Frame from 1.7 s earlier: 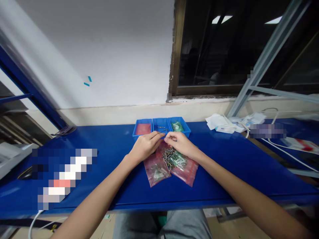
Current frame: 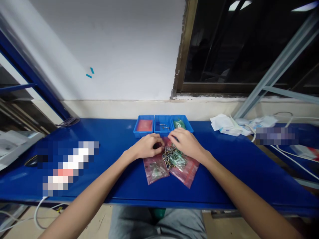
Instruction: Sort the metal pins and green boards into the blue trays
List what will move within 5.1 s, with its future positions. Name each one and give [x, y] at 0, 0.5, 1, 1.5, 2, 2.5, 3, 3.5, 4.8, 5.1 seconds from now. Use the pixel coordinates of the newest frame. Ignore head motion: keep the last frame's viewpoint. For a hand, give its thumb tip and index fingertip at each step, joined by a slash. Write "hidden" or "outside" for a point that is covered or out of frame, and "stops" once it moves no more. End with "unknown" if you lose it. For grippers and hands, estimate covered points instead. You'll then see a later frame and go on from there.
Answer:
metal pin: hidden hidden [164, 141] [164, 139] [163, 136] [162, 138] [164, 136] [164, 137] [164, 136] [166, 129]
left hand: [161, 146]/[164, 146] [165, 146]/[167, 148] [163, 144]/[164, 146] [163, 139]/[164, 138] [161, 136]/[162, 136] [161, 133]/[164, 129] [163, 137]/[166, 134] [162, 136]/[165, 132] [164, 135]/[163, 134] [160, 133]/[160, 129]
right hand: [170, 136]/[168, 141] [169, 137]/[167, 141] [166, 140]/[164, 144] [166, 140]/[167, 144] [164, 137]/[164, 139] [163, 139]/[165, 144] [166, 138]/[167, 142] [164, 139]/[165, 140] [162, 139]/[163, 142] [168, 131]/[167, 132]

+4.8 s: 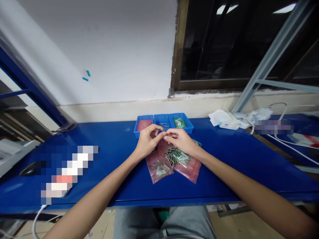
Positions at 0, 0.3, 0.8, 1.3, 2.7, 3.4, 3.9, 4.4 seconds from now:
metal pin: [166, 134] [167, 127] hidden hidden hidden hidden hidden hidden
left hand: [165, 133]/[164, 132] [161, 131]/[161, 127] [156, 135]/[161, 131] [160, 140]/[162, 138] [163, 143]/[167, 142] [166, 147]/[169, 148] [163, 145]/[165, 146] [164, 137]/[165, 140]
right hand: [164, 136]/[165, 140] [169, 128]/[168, 130] [170, 134]/[170, 136] [173, 136]/[173, 137] [174, 138]/[174, 140] [175, 138]/[173, 141] [172, 137]/[172, 141] [171, 140]/[170, 144]

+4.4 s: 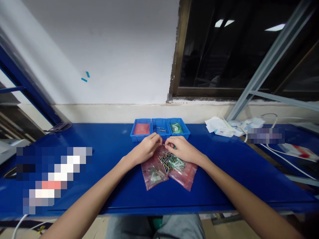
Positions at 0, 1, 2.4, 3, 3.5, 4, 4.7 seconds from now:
metal pin: [163, 143] [163, 138] [161, 131] hidden hidden hidden hidden
left hand: [160, 142]/[161, 145] [161, 139]/[164, 136] [159, 136]/[159, 131] [157, 144]/[156, 142] [156, 145]/[158, 141] [158, 144]/[159, 142] [162, 147]/[162, 146]
right hand: [167, 146]/[166, 149] [165, 142]/[163, 142] [164, 132]/[162, 133] [169, 139]/[169, 142] [175, 134]/[176, 137] [175, 147]/[179, 145] [170, 142]/[168, 138]

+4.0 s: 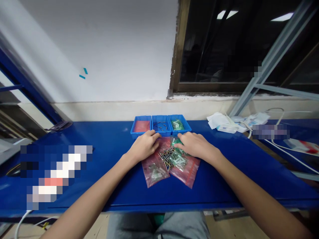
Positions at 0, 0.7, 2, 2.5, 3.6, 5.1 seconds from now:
green circuit board in clear bag: [175, 142] [172, 138] [164, 133] [162, 132] [178, 125] [176, 124]
left hand: [158, 141]/[160, 139] [162, 144]/[163, 143] [158, 136]/[161, 132] [159, 137]/[164, 130] [173, 122]/[175, 121] [152, 140]/[155, 137]
right hand: [175, 144]/[180, 142] [170, 139]/[169, 135] [168, 130]/[171, 132] [168, 130]/[167, 127] [184, 124]/[180, 123] [168, 144]/[166, 146]

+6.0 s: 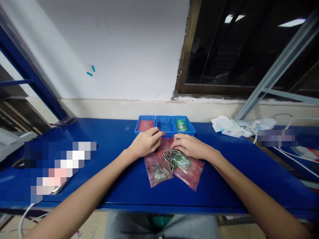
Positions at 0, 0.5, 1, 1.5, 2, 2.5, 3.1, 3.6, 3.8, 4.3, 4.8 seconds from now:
left hand: [160, 139]/[164, 135] [160, 138]/[165, 134] [160, 139]/[165, 135] [166, 143]/[167, 140] [164, 140]/[169, 135] [164, 138]/[167, 134] [169, 140]/[170, 138] [165, 140]/[170, 137] [166, 141]/[168, 140] [170, 139]/[169, 138] [161, 135]/[163, 133]
right hand: [176, 146]/[171, 151] [176, 145]/[173, 149] [175, 144]/[171, 148] [171, 140]/[170, 143] [170, 138]/[172, 146] [167, 142]/[168, 144] [167, 140]/[168, 141] [168, 140]/[170, 144] [168, 140]/[170, 146] [170, 141]/[170, 144] [179, 126]/[176, 128]

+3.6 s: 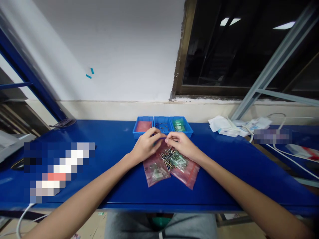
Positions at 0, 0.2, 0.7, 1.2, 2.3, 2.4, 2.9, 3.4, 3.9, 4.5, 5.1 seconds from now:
left hand: [162, 140]/[167, 137] [163, 140]/[165, 140] [167, 139]/[166, 138] [158, 135]/[160, 133] [158, 142]/[165, 136] [157, 141]/[164, 134] [155, 141]/[160, 139] [162, 151]/[161, 148] [159, 152]/[162, 151] [157, 155]/[162, 149] [155, 150]/[161, 151]
right hand: [165, 140]/[167, 144] [165, 140]/[167, 146] [167, 141]/[167, 143] [176, 126]/[173, 128] [170, 145]/[167, 146] [169, 146]/[168, 146] [166, 152]/[167, 150] [167, 151]/[168, 151] [167, 151]/[166, 152] stops

